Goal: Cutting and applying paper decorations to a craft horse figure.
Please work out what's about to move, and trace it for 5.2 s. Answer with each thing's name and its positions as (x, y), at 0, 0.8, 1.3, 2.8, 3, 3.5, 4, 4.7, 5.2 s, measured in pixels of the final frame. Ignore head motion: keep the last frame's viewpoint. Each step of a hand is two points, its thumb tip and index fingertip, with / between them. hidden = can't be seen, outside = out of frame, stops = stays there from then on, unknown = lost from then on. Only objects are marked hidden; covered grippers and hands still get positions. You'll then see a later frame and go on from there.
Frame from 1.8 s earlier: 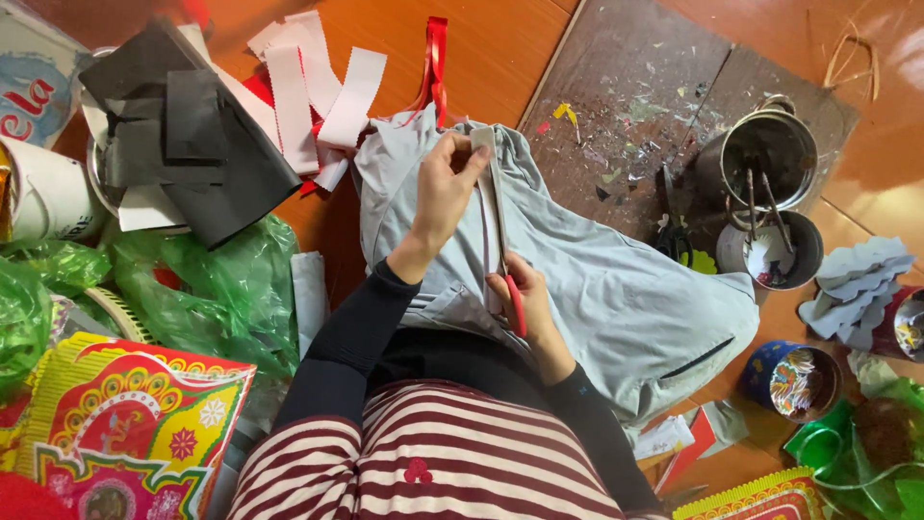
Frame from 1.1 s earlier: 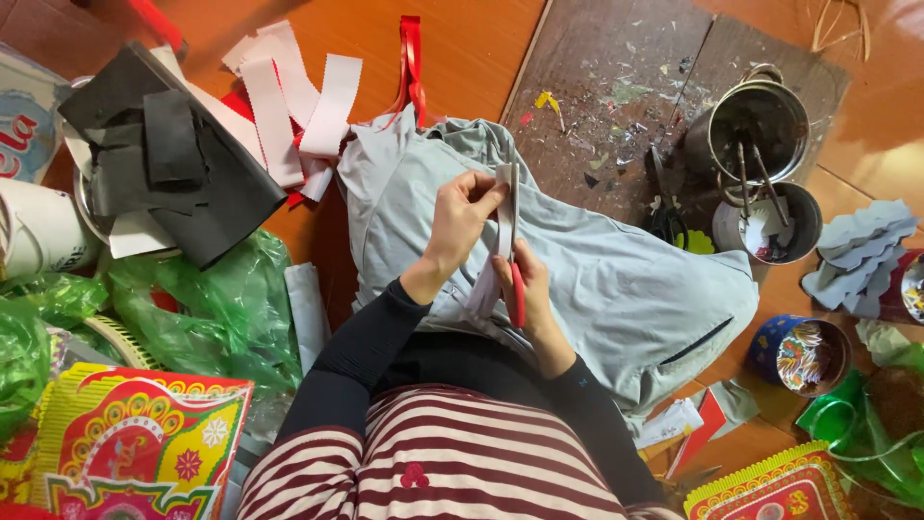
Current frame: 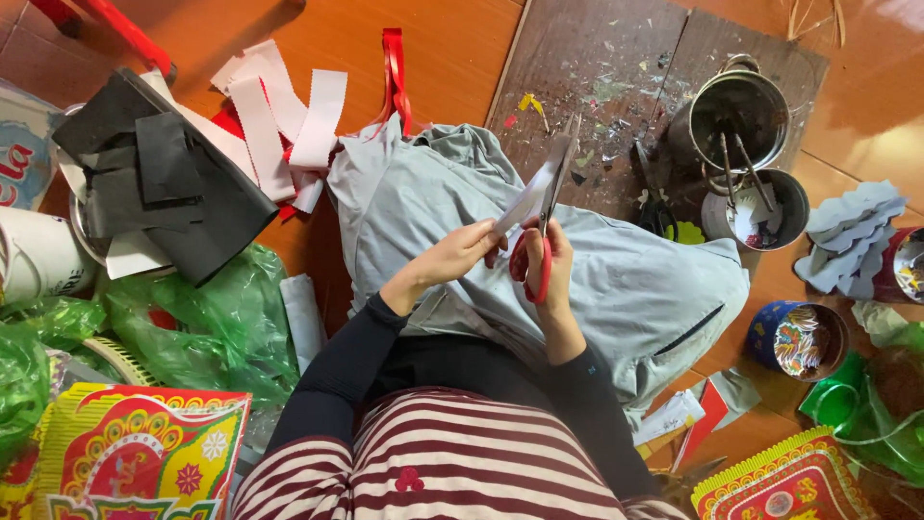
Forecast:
red-handled scissors: (543, 228) (485, 267) (486, 269) (495, 267) (495, 266) (489, 267) (491, 271) (493, 269) (499, 263)
narrow white paper strip: (528, 199) (445, 87) (450, 87) (481, 167) (476, 169) (463, 178) (467, 193) (473, 180) (496, 208)
left hand: (499, 235)/(504, 246) (458, 123)/(482, 137) (451, 105)/(471, 126) (469, 135)/(485, 144) (470, 138)/(469, 130) (447, 124)/(447, 102) (452, 133)/(454, 125) (450, 146)/(449, 134) (488, 181)/(491, 182)
right hand: (531, 228)/(525, 228) (476, 277)/(479, 257) (479, 279)/(487, 266) (481, 268)/(493, 273) (481, 270)/(495, 270) (476, 280)/(491, 267) (477, 282)/(491, 269) (478, 275)/(491, 275) (485, 267)/(496, 258)

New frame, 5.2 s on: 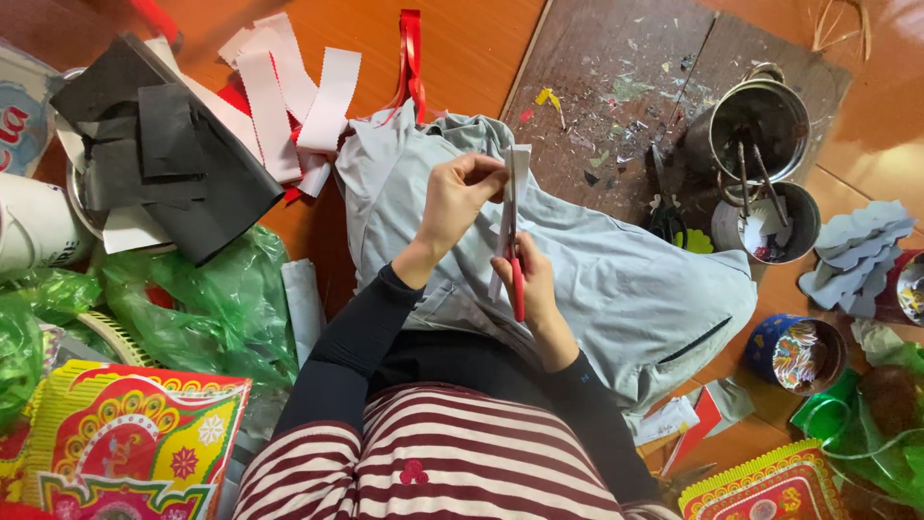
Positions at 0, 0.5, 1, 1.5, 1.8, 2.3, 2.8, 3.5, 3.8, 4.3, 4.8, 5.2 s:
red-handled scissors: (515, 261) (518, 262) (616, 231) (509, 5) (499, 123) (561, 200) (744, 421) (742, 474) (742, 474) (742, 474) (742, 474) hidden
narrow white paper strip: (513, 202) (511, 211) (521, 169) (469, 61) (362, 50) (413, 90) stops
folded white paper sheet: hidden hidden hidden hidden hidden hidden hidden outside outside outside (751, 335) (572, 159)
left hand: (504, 172)/(507, 173) (503, 173)/(506, 176) (515, 182)/(519, 177) (443, 138)/(453, 112) (370, 88)/(367, 78) (475, 191)/(479, 171) (492, 261)/(498, 249) (523, 367)/(532, 362) (516, 323)/(521, 322) (541, 310)/(548, 306) (608, 293)/(649, 285) (533, 143)/(532, 125)
right hand: (494, 259)/(506, 251) (496, 254)/(510, 258) (605, 254)/(621, 234) (546, 81)/(564, 61) (519, 173)/(528, 160) (553, 251)/(566, 230) (680, 410)/(692, 406) outside outside outside (789, 391)/(807, 386) (682, 271)/(682, 263)

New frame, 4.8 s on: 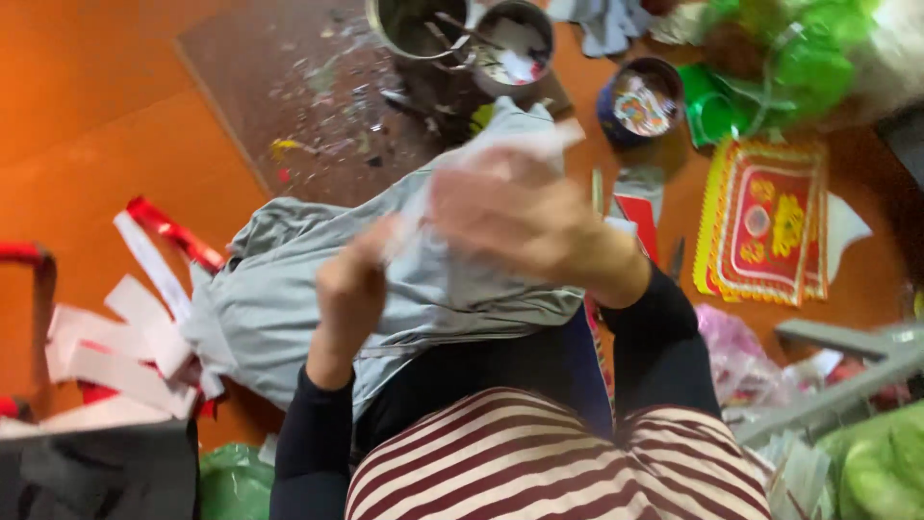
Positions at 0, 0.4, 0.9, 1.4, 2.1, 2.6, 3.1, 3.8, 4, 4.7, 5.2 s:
black pinking shears: (422, 113) (422, 113) (422, 113) (422, 113) (422, 113) (422, 113) (422, 113) (447, 73) (418, 86) (331, 212) (316, 196)
folded white paper sheet: (484, 166) (313, 154) (366, 132) (354, 134) (338, 131) (337, 128) (338, 130) (349, 126) (344, 122) stops
yellow zigzag-edged paper strip: hidden (257, 190) (322, 174) (307, 169) (288, 162) (286, 159) (286, 159) (293, 154) (288, 153) stops
left hand: (377, 252)/(382, 220) (261, 188)/(247, 178) (313, 200)/(304, 193) (309, 187)/(310, 186) (298, 188)/(308, 178) (317, 190)/(307, 178) (291, 187)/(282, 186) (326, 179)/(310, 172) (324, 178)/(305, 169) (320, 177)/(297, 162) (322, 179)/(297, 161)
right hand: (463, 226)/(453, 218) (466, 136)/(461, 129) (499, 120)/(501, 107) (396, 339)/(349, 386) (336, 214)/(332, 204) (329, 209)/(308, 192) (338, 207)/(350, 203) (491, 112)/(475, 66) (446, 123)/(436, 69) (352, 233)/(357, 236) (333, 214)/(343, 222)

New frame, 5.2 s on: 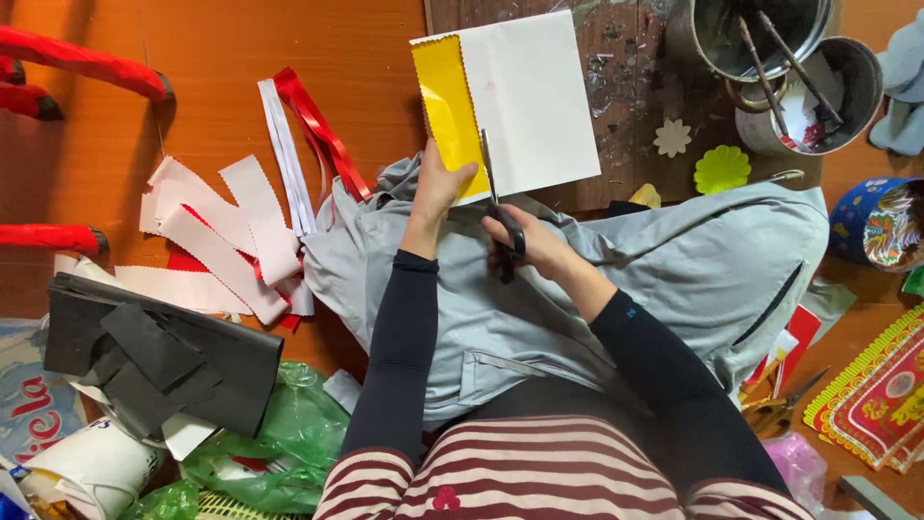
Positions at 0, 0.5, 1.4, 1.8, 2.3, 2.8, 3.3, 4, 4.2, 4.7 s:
black pinking shears: (498, 214) (488, 178) (474, 115) (475, 153) (485, 235) (531, 312) (513, 322) (487, 342) (486, 342) (540, 210)
folded white paper sheet: (524, 105) (524, 108) (517, 99) (517, 112) (508, 136) (380, 130) (426, 221) (428, 239) (430, 218) (455, 219)
yellow zigzag-edged paper strip: (450, 116) (452, 111) (449, 106) (452, 155) (443, 209) (415, 273) (393, 362) (392, 380) (397, 376) (352, 286)
left hand: (475, 165)/(457, 131) (476, 162)/(461, 130) (471, 154)/(461, 119) (414, 96)/(426, 93) (417, 141)/(423, 131) (428, 254)/(425, 228) (414, 330)/(409, 276) (414, 362)/(406, 276) (422, 357)/(412, 273) (355, 275)/(333, 209)
right hand: (485, 222)/(483, 228) (479, 181)/(474, 189) (460, 118)/(457, 125) (463, 177)/(461, 163) (476, 270)/(475, 221) (548, 360)/(518, 284) (519, 367)/(504, 306) (497, 408)/(473, 324) (488, 407)/(465, 326) (548, 219)/(539, 217)

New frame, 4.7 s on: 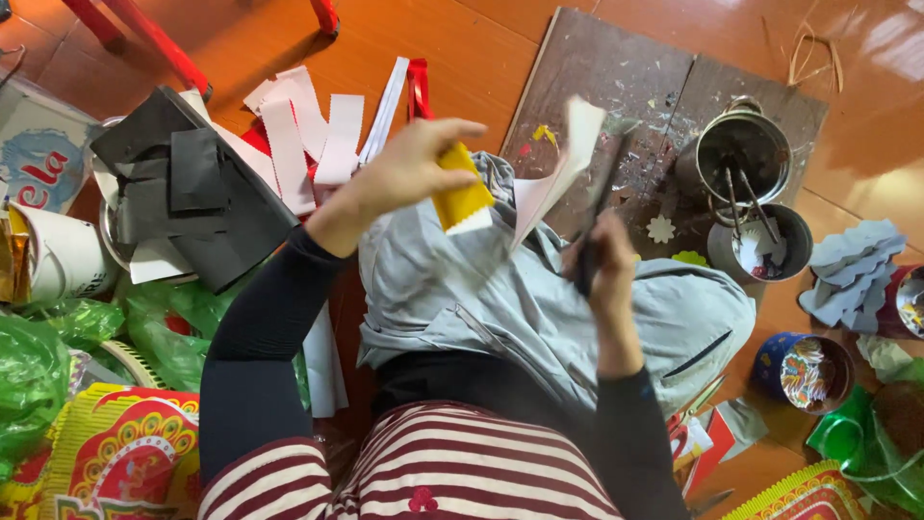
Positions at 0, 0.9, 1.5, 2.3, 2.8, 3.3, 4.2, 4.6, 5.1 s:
black pinking shears: (598, 224) (632, 219) (652, 216) stops
folded white paper sheet: (560, 170) (645, 186) (909, 464) outside stops
yellow zigzag-edged paper strip: (461, 191) (552, 263) (454, 262) (488, 283) (493, 289) (546, 264) (588, 247) (569, 263) (537, 307)
left hand: (470, 180)/(481, 129) (571, 229)/(609, 210) (482, 214)/(488, 212) (511, 232)/(518, 229) (510, 235)/(518, 233) (547, 186)/(555, 186) (507, 259)/(522, 246) (468, 265)/(483, 266) (532, 310)/(548, 302)
right hand: (607, 225)/(592, 233) (685, 202)/(648, 187) (836, 490)/(858, 497) (751, 320)/(768, 298) (617, 277)/(615, 276) (564, 264)/(552, 248) (675, 237)/(673, 238) (663, 276)/(658, 266) (598, 288)/(598, 288)

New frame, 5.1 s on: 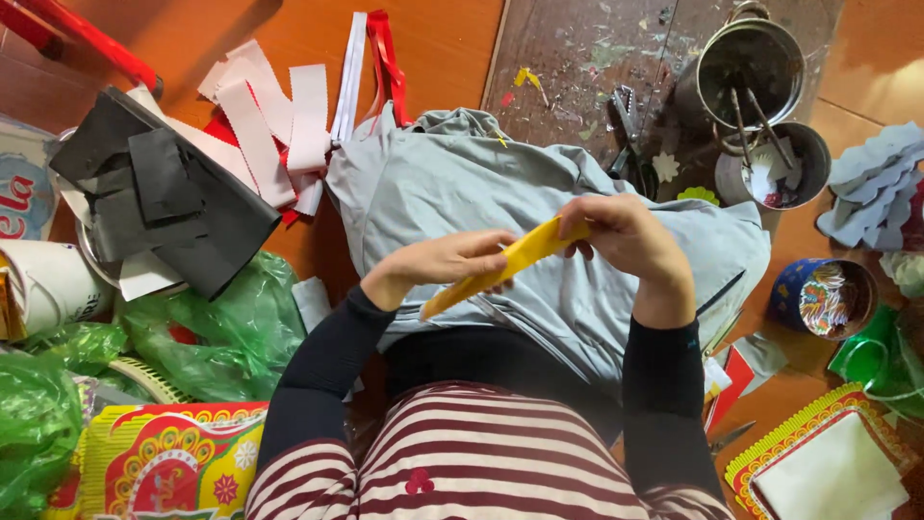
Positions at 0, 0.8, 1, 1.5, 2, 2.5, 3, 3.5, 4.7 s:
black pinking shears: (628, 142) (628, 142) (628, 142) (628, 142) (628, 142) (628, 142) (628, 142) (628, 142) (529, 236)
yellow zigzag-edged paper strip: (508, 261) (507, 238) (506, 239) (504, 247) (503, 251) (532, 226) (586, 200) (540, 126) (508, 196)
left hand: (502, 265)/(521, 254) (508, 247)/(510, 237) (504, 246)/(507, 233) (504, 231)/(510, 250) (506, 236)/(509, 259) (517, 225)/(524, 246) (511, 241)/(517, 262) (462, 138)/(462, 133) (515, 143)/(509, 153)
right hand: (571, 234)/(569, 235) (512, 214)/(513, 208) (513, 214)/(512, 210) (525, 208)/(519, 211) (534, 203)/(528, 204) (546, 202)/(537, 206) (567, 195)/(560, 197) (661, 146)/(656, 149) (499, 277)/(528, 213)

